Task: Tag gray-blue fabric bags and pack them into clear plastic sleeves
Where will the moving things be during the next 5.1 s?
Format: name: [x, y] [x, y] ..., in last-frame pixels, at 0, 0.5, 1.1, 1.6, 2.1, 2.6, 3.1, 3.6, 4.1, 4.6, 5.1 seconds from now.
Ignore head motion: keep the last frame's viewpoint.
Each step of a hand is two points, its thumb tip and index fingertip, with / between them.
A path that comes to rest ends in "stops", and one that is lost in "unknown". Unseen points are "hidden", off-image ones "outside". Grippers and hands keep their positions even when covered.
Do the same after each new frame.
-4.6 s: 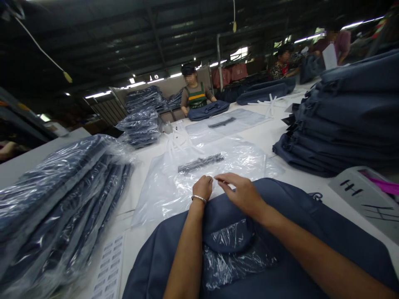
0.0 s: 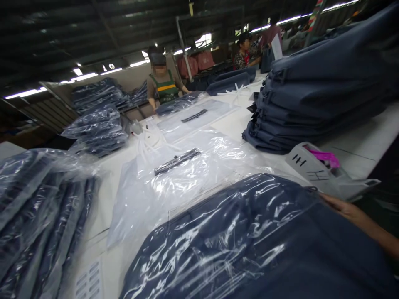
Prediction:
gray-blue fabric bag: [256, 253] [256, 253] outside outside outside outside outside [228, 266] [189, 203] [185, 197] [199, 223]
clear plastic sleeve: [221, 220] [212, 217] [223, 240] [223, 238] [219, 236] [219, 240] [222, 246] [202, 215] [186, 164] [179, 151] [202, 192]
right hand: [324, 204]/[313, 197] [335, 211]/[327, 202] [357, 241]/[333, 216] outside outside unknown

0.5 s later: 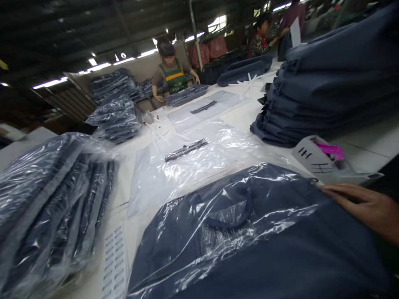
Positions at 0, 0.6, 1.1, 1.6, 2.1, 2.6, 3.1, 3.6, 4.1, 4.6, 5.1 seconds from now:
gray-blue fabric bag: [246, 241] [245, 257] [238, 247] [234, 245] [232, 244] [233, 243] [207, 208] [188, 177] [186, 172] [195, 192] [199, 205]
clear plastic sleeve: [215, 199] [223, 212] [223, 213] [220, 211] [220, 214] [222, 219] [207, 188] [195, 148] [190, 136] [208, 172] [208, 201]
right hand: [331, 199]/[326, 192] [344, 222]/[327, 202] outside [292, 290]/[279, 290] unknown

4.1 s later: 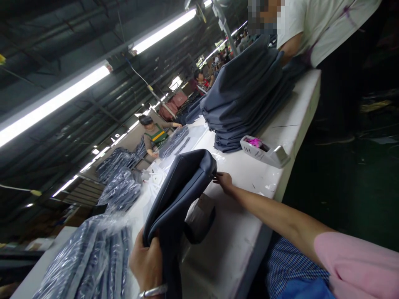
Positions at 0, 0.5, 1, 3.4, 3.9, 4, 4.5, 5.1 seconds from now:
gray-blue fabric bag: [171, 208] [184, 220] [191, 233] [184, 232] [183, 224] [185, 225] [186, 222] [188, 230]
clear plastic sleeve: [159, 183] [177, 200] [187, 221] [199, 232] [196, 229] [196, 230] [201, 225] [204, 234]
left hand: [155, 232]/[150, 226] [183, 241]/[172, 225] [206, 261]/[198, 236] [229, 280]/[237, 274] [217, 245]/[220, 243] unknown
right hand: [214, 173]/[213, 173] [243, 196]/[242, 194] [248, 193]/[241, 188] [201, 260]/[204, 261] [196, 249]/[195, 242] [201, 251]/[201, 248] [203, 252]/[204, 249] [228, 252]/[224, 253]

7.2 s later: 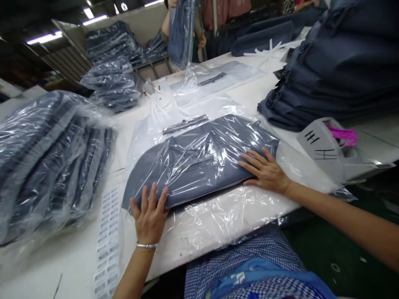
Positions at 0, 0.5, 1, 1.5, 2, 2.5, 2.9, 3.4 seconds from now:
gray-blue fabric bag: [201, 164] [206, 168] [206, 168] [206, 168] [206, 168] [206, 168] [209, 167] [205, 164]
clear plastic sleeve: [206, 183] [210, 179] [213, 181] [219, 179] [219, 177] [219, 178] [218, 182] [215, 179]
left hand: [166, 203]/[166, 187] [178, 263]/[174, 238] [157, 251]/[158, 235] [159, 251]/[153, 232] [185, 241]/[181, 223] [169, 275]/[175, 264] [179, 220]/[184, 198] [169, 201]/[170, 186]
right hand: [245, 180]/[240, 161] [274, 224]/[260, 205] [296, 209]/[282, 206] [281, 221]/[269, 207] [237, 222]/[228, 223] [265, 222]/[250, 222] [216, 247]/[208, 246] [222, 248]/[214, 253]

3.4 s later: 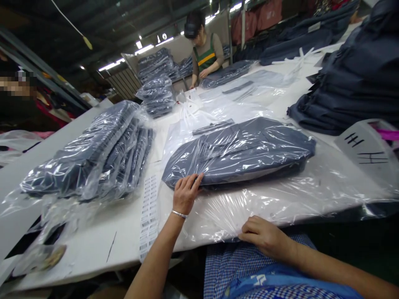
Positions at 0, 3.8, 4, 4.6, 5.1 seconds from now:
gray-blue fabric bag: [237, 154] [239, 164] stops
clear plastic sleeve: [242, 173] [279, 201] [279, 201] [235, 179] [235, 179]
long white foam strip: hidden hidden [352, 57] [381, 237] [398, 281]
right hand: [248, 234]/[239, 238] [191, 297]/[170, 215] outside/[331, 148] outside outside

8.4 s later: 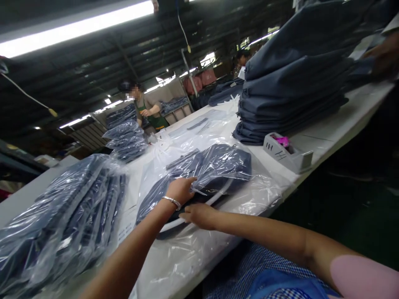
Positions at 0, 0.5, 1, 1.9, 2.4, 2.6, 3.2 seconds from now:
gray-blue fabric bag: [196, 177] [196, 177] [195, 178] [196, 183] [198, 180] [197, 181] [194, 185]
clear plastic sleeve: [203, 191] [201, 189] [200, 190] [202, 198] [205, 197] [205, 197] [201, 199]
left hand: [193, 192]/[196, 179] [193, 194]/[196, 180] [195, 197]/[196, 189] [207, 215]/[209, 198] [170, 220]/[177, 205] [167, 228]/[177, 211] [173, 236]/[178, 217]
right hand: [187, 218]/[185, 217] [199, 200]/[194, 199] [204, 199]/[198, 198] [214, 186]/[209, 175] [228, 191]/[218, 180] [232, 191]/[221, 183] [249, 175]/[237, 166]

